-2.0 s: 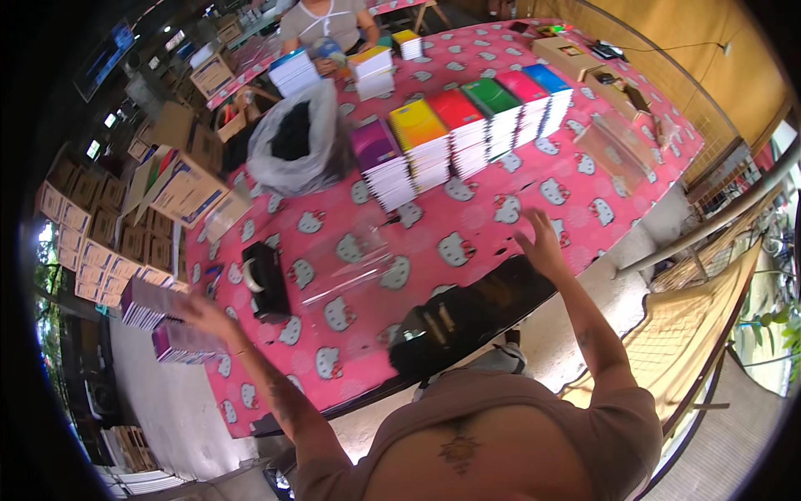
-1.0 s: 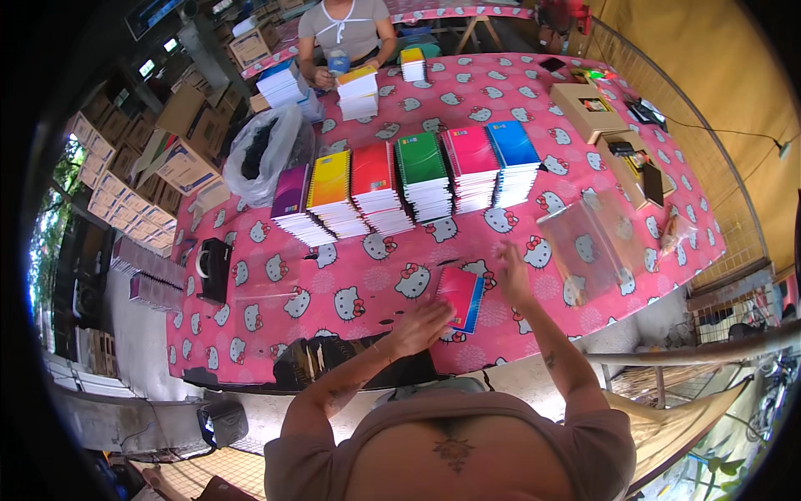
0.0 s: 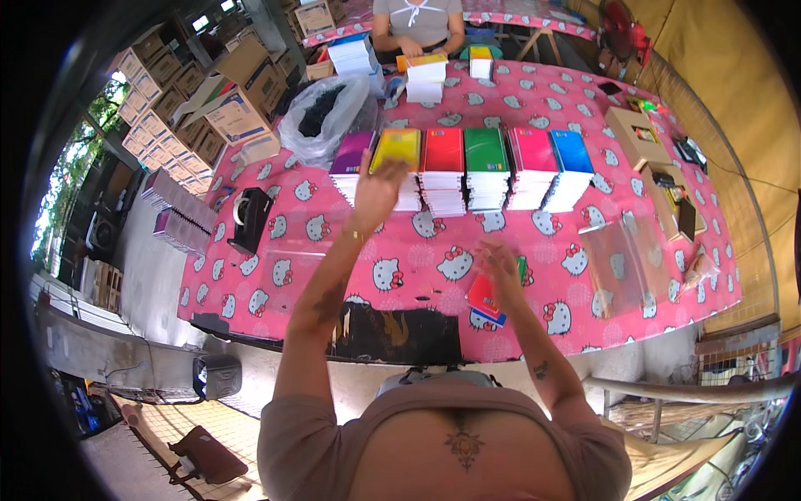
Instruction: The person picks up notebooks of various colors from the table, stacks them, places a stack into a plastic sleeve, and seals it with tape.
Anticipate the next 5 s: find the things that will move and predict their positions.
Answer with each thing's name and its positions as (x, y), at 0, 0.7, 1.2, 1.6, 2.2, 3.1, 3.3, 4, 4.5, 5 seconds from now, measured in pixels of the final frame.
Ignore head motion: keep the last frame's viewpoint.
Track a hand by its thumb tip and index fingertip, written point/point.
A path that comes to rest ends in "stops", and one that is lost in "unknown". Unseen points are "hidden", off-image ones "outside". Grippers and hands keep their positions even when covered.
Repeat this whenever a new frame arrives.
stack of assorted spiral notebooks: hidden hidden hidden hidden hidden (463, 310) (384, 320) (371, 315) (382, 316) (320, 312)
yellow spiral notebook: (396, 153) (500, 289) (488, 300) (488, 300) (488, 300) hidden hidden hidden hidden hidden
green spiral notebook: (484, 149) (484, 149) (506, 225) (510, 284) (512, 282) hidden hidden hidden hidden hidden
red spiral notebook: (442, 150) (442, 150) (438, 194) (486, 288) (486, 287) hidden hidden hidden hidden hidden
purple spiral notebook: (352, 153) (352, 153) (352, 153) (352, 153) (361, 158) (462, 303) (380, 305) hidden hidden hidden
left hand: (403, 191)/(411, 168) (488, 320)/(498, 283) (451, 192)/(451, 184) (389, 173)/(379, 163) (360, 168)/(362, 153) (426, 330)/(434, 294) (371, 338)/(366, 310) (372, 339)/(366, 297) (370, 346)/(355, 284) (323, 323)/(305, 291)
right hand: (488, 252)/(487, 240) (524, 234)/(546, 214) (530, 237)/(523, 223) (533, 295)/(538, 279) (515, 292)/(525, 278) (472, 293)/(468, 291) (421, 307)/(419, 286) (356, 336)/(386, 295) (360, 331)/(380, 300) (324, 332)/(322, 284)

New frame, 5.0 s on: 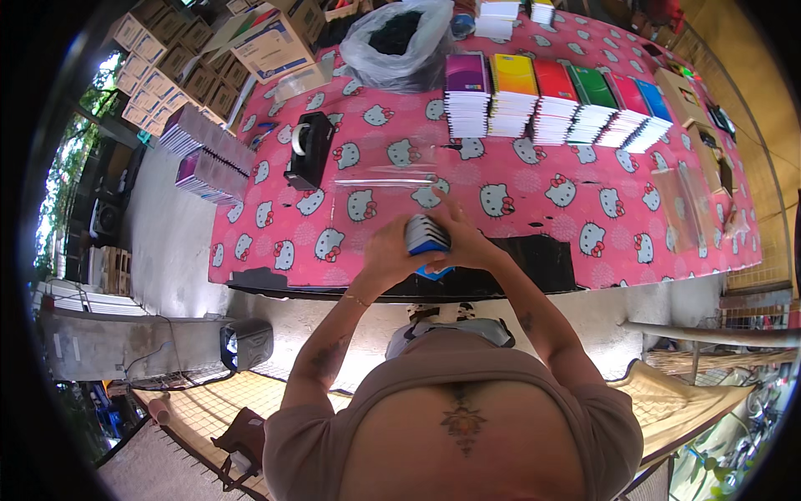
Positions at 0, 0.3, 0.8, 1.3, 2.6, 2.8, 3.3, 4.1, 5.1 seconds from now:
stack of assorted spiral notebooks: (428, 242) (343, 222) (405, 206) (401, 207) (394, 204) (391, 203) (397, 202) stops
clear plastic wrapping sheet: (382, 190) (386, 188) (419, 183) (409, 194) (393, 195) (395, 192) (402, 188) (402, 187) (400, 195)
left hand: (436, 253)/(408, 218) (328, 215)/(328, 220) (394, 194)/(379, 213) (366, 192)/(370, 208) (356, 217)/(355, 211) (365, 203)/(363, 197) (385, 160)/(386, 157) (405, 161)/(405, 157) (395, 212)/(402, 202)
right hand: (430, 266)/(427, 209) (418, 225)/(417, 174) (437, 241)/(437, 189) (433, 207)/(433, 205) (436, 229)/(435, 219) (391, 243)/(389, 217) (385, 246)/(382, 220) (393, 244)/(384, 218) (418, 215)/(425, 187)

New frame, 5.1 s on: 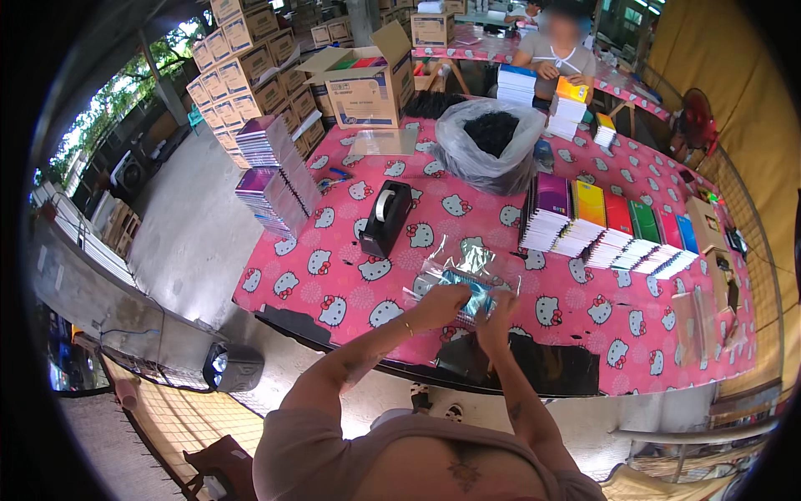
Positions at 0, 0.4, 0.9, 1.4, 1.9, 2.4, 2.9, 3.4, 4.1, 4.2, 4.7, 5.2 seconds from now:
clear plastic wrapping sheet: (468, 288) (469, 290) (464, 295) (468, 297) (465, 295) (471, 277) (461, 280) (453, 277) (464, 283) stops
left hand: (461, 303)/(469, 295) (464, 310)/(474, 291) (372, 233)/(370, 234) (365, 245)/(360, 248) (463, 308)/(446, 305) (445, 296)/(448, 283) (371, 237)/(368, 234) (372, 246)/(373, 244) (460, 279)/(464, 276) (463, 281)/(471, 273) (448, 289)/(454, 267) (454, 287)/(462, 268)
right hand: (480, 311)/(495, 287) (480, 318)/(485, 296) (475, 324)/(479, 304) (479, 326)/(481, 310) (471, 329)/(474, 309) (494, 246)/(480, 260) (469, 295)/(470, 281) (443, 303)/(448, 283) (469, 324)/(470, 295) (465, 324)/(465, 297) (463, 295)/(464, 272) (466, 297)/(467, 276)

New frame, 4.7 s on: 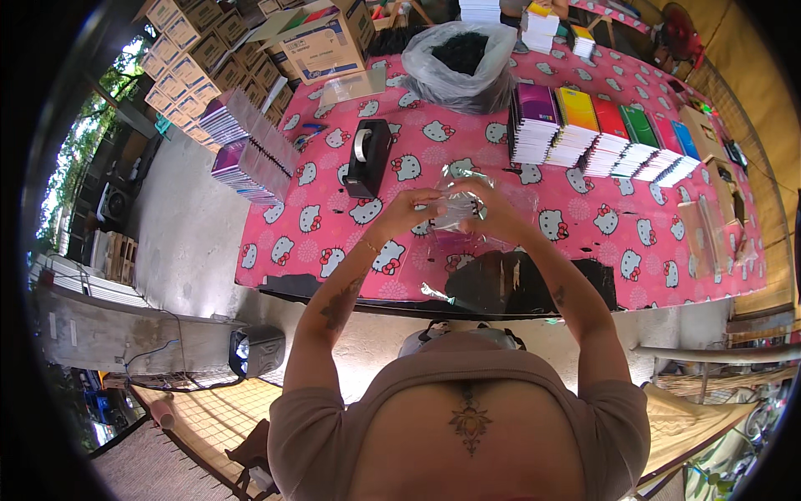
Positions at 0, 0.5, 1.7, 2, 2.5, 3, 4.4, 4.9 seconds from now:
stack of assorted spiral notebooks: (456, 218) (456, 221) (455, 219) (462, 220) (474, 214) (464, 224) (460, 222) (468, 224)
clear plastic wrapping sheet: (456, 208) (457, 206) (456, 209) (465, 208) (479, 204) (465, 209) (459, 206) (469, 206)
left hand: (443, 215)/(446, 192) (450, 213)/(453, 191) (397, 180)/(395, 177) (456, 195)/(452, 186) (473, 221)/(461, 182) (437, 221)/(426, 197) (435, 201)/(441, 194) (472, 204)/(469, 170)
right hand: (460, 219)/(456, 195) (464, 221)/(460, 199) (470, 207)/(478, 189) (469, 206)/(479, 186) (476, 236)/(470, 232) (470, 234)/(478, 206) (475, 226)/(484, 198) (469, 233)/(464, 213)

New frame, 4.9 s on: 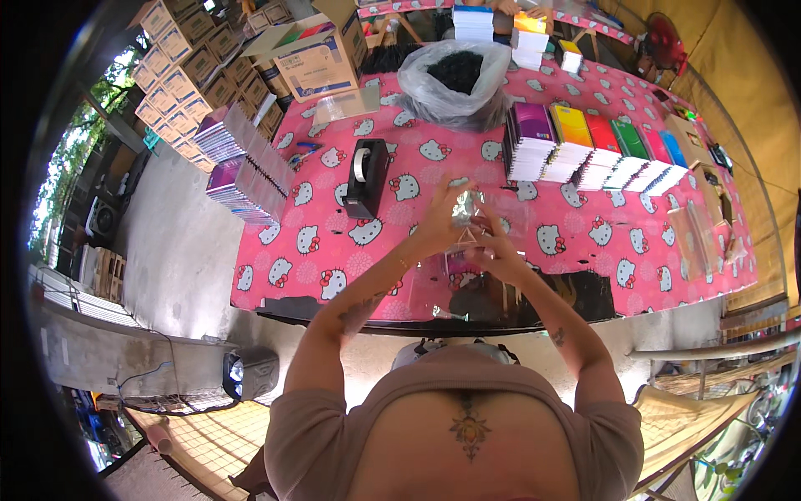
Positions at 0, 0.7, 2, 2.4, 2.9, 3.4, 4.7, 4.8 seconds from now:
stack of assorted spiral notebooks: (467, 243) (458, 252) (457, 246) (460, 246) (454, 248) (413, 230) hidden hidden
clear plastic wrapping sheet: (467, 225) (455, 237) (454, 239) (457, 238) (453, 240) (412, 224) hidden hidden
left hand: (469, 224)/(465, 190) (443, 225)/(447, 212) (350, 193)/(347, 196) (331, 207)/(327, 208) (457, 227)/(454, 230) (403, 254)/(377, 227) (661, 175)/(668, 156) (658, 170)/(665, 153)
right hand: (468, 252)/(462, 232) (459, 247)/(456, 215) (465, 235)/(471, 221) (467, 234)/(473, 220) (468, 235)/(474, 216) (472, 263)/(474, 236) (671, 175)/(676, 154) (673, 174)/(676, 156)

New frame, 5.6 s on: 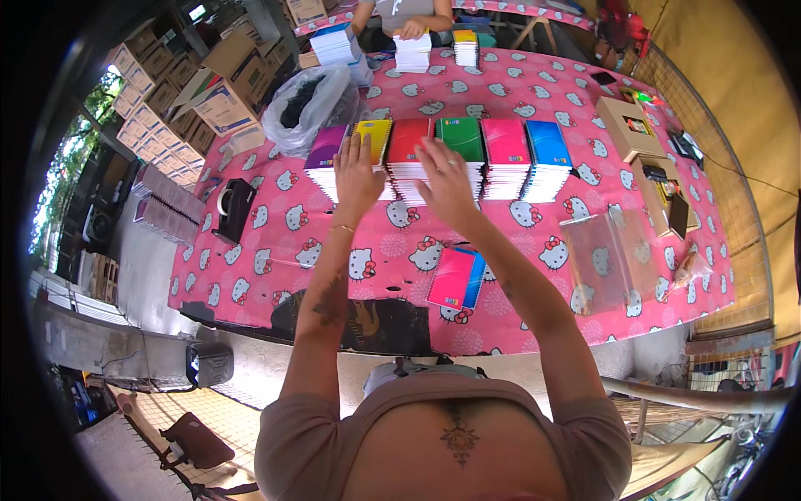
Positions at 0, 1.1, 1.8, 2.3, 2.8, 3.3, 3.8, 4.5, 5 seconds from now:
red spiral notebook: (409, 140) (463, 280) (472, 292) (472, 292) hidden hidden hidden hidden hidden
yellow spiral notebook: (372, 139) (420, 288) (440, 284) hidden hidden hidden hidden hidden hidden
green spiral notebook: (461, 138) (461, 138) (460, 221) (468, 289) (468, 289) (468, 289) (468, 289) hidden hidden
yellow spiral notebook: hidden (371, 143) (367, 163) (443, 283) (427, 297) (427, 297) (427, 297) (427, 297) hidden
pink spiral notebook: (506, 142) (506, 142) (506, 142) (510, 140) (451, 270) hidden hidden hidden hidden
red spiral notebook: hidden (415, 142) (415, 142) (415, 142) (410, 142) (446, 282) (446, 285) (446, 285) hidden
blue spiral notebook: (547, 143) (547, 143) (547, 143) (547, 143) (547, 143) (547, 143) (546, 164) (464, 278) (461, 264)
purple spiral notebook: (325, 147) (325, 147) (325, 147) (325, 147) (325, 147) (325, 147) (325, 147) (414, 207) (440, 264)
left hand: (378, 161)/(376, 142) (447, 247)/(440, 242) (357, 189)/(358, 163) (447, 259)/(452, 240) (410, 170)/(420, 154) (449, 237)/(442, 236) (458, 228)/(456, 206) (395, 223)/(391, 206) (430, 285)/(432, 265)
right hand: (421, 181)/(420, 151) (498, 269)/(482, 266) (465, 261)/(451, 245) (503, 184)/(501, 158) (480, 263)/(473, 258) (518, 200)/(520, 174) (559, 183)/(561, 171) (485, 256)/(492, 242) (452, 270)/(464, 264)

